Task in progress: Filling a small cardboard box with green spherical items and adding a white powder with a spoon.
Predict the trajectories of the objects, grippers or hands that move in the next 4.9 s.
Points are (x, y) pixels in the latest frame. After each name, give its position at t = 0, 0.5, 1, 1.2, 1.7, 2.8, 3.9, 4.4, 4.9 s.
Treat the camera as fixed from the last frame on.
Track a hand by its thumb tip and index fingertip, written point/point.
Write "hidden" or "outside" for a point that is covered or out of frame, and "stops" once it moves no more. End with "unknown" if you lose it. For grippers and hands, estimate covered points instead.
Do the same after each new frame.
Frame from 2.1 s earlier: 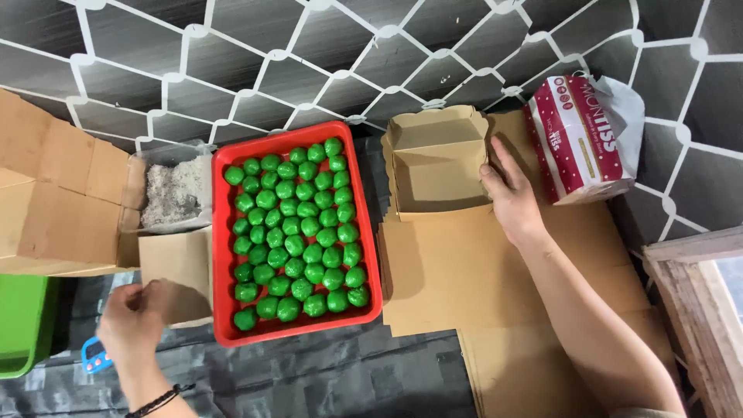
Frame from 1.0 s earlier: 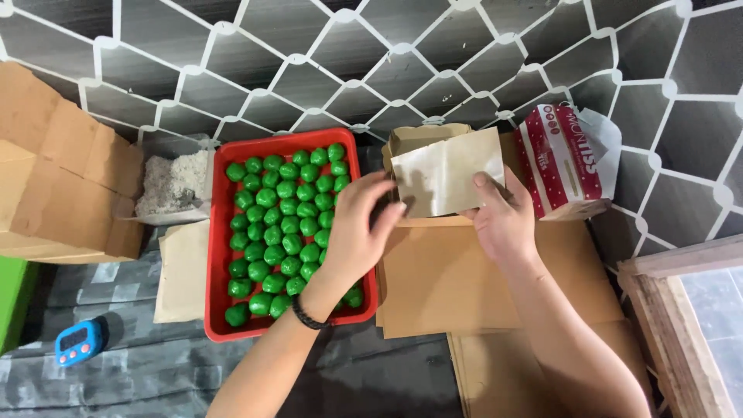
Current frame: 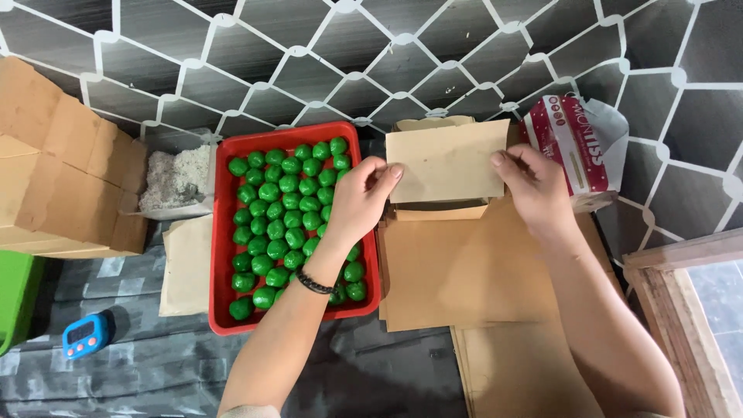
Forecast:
brown paper liner sheet: (447, 163) (447, 170) (441, 175) (437, 174) (442, 183) stops
left hand: (398, 169)/(393, 180) (402, 173)/(396, 181) (398, 175)/(393, 177) (397, 171)/(389, 151) (399, 174)/(404, 157) (419, 233)/(413, 215) (405, 231)/(401, 236) (400, 228)/(407, 230) (397, 228)/(401, 232)
right hand: (500, 155)/(501, 166) (493, 161)/(495, 173) (479, 162)/(486, 160) (477, 160)/(484, 158) (480, 172)/(476, 163) (437, 211)/(442, 211) (422, 198)/(453, 218) (428, 212)/(458, 222) (422, 218)/(451, 234)

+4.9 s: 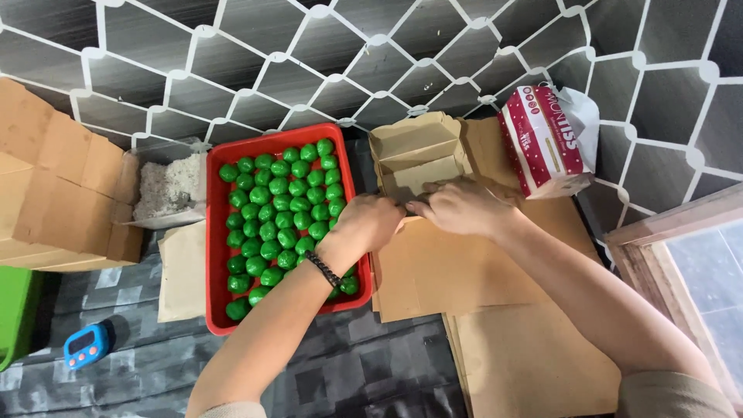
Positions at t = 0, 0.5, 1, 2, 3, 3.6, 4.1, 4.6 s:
left hand: (388, 221)/(392, 226) (394, 222)/(401, 219) (397, 219)/(397, 210) (381, 220)/(386, 195) (381, 218)/(387, 199) (412, 233)/(411, 222) stops
right hand: (409, 208)/(439, 223) (409, 210)/(444, 225) (407, 204)/(421, 211) (383, 230)/(396, 216) (405, 232)/(413, 206) (442, 220)/(451, 218) stops

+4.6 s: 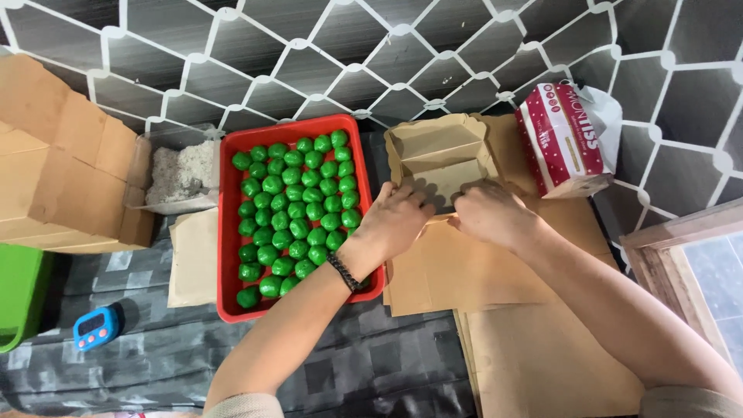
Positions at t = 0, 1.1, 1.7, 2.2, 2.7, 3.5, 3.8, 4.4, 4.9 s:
brown paper liner sheet: (446, 180) (420, 191) stops
glossy green ball: (339, 138) (339, 138) (339, 138) (339, 138) (336, 142) (336, 142) (334, 140) (383, 138) (424, 181)
left hand: (425, 226)/(427, 214) (236, 240)/(238, 236) (246, 255)/(247, 257) (245, 257)/(245, 261) (250, 261)/(245, 262) (250, 260)/(246, 262) (251, 260)/(246, 262) (308, 235)/(307, 228) (414, 220)/(412, 215)
right hand: (451, 216)/(466, 213) (347, 207)/(348, 203) (362, 161)/(366, 162) (341, 137)/(342, 134) (350, 135)/(336, 136) (351, 138)/(344, 136) (348, 138)/(345, 132) (393, 149)/(379, 130) (431, 192)/(434, 176)

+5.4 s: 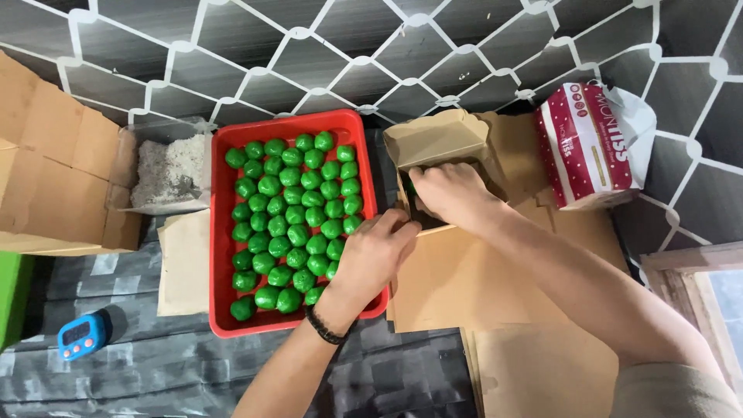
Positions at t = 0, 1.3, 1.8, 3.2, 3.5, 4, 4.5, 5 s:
left hand: (412, 232)/(413, 234) (411, 230)/(416, 227) (411, 231)/(415, 227) (412, 228)/(414, 222) (410, 228)/(410, 222) (407, 227)/(409, 220) stops
right hand: (423, 202)/(425, 182) (425, 197)/(410, 170) (423, 202)/(417, 172) (383, 155)/(385, 158) (346, 146)/(347, 150) (349, 149)/(339, 153) (352, 156)/(338, 151) (359, 158)/(339, 156)

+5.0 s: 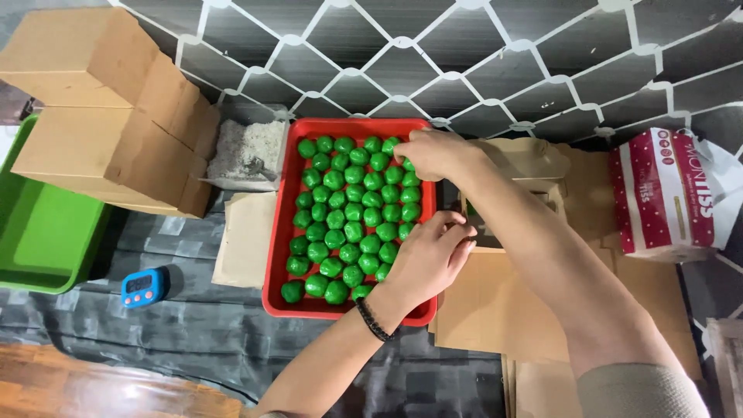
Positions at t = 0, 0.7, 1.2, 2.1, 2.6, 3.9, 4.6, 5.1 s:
glossy green ball: (407, 163) (414, 151) (471, 164) (495, 204) (494, 206) (494, 203) hidden hidden
left hand: (468, 242)/(472, 230) (470, 241)/(474, 229) (475, 248)/(480, 230) (475, 249)/(478, 236) (478, 248)/(478, 236) (475, 249)/(477, 236) (473, 247)/(474, 234) (471, 247)/(464, 245)
right hand: (423, 167)/(403, 161) (420, 166)/(408, 149) (467, 182)/(461, 150) (497, 217)/(497, 195) (497, 218)/(498, 200) (499, 219)/(500, 198) (404, 155)/(396, 140) (397, 159)/(395, 140)

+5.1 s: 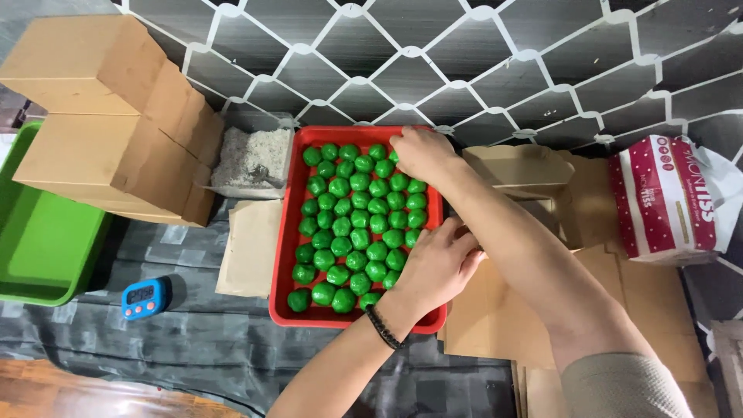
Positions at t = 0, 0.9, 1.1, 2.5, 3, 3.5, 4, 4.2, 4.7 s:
glossy green ball: (395, 157) (404, 164) (403, 164) (405, 163) (472, 165) (525, 209) (517, 209) stops
left hand: (480, 252)/(472, 251) (479, 251)/(480, 240) (478, 250)/(480, 239) (459, 234)/(456, 225) (462, 236)/(463, 228) (484, 259)/(488, 254) stops
right hand: (401, 166)/(398, 147) (410, 172)/(405, 156) (411, 170)/(406, 159) (413, 169)/(402, 156) (470, 177)/(474, 157) (523, 217)/(537, 209) (523, 222)/(535, 215) (529, 220)/(530, 205) (526, 217)/(530, 204)

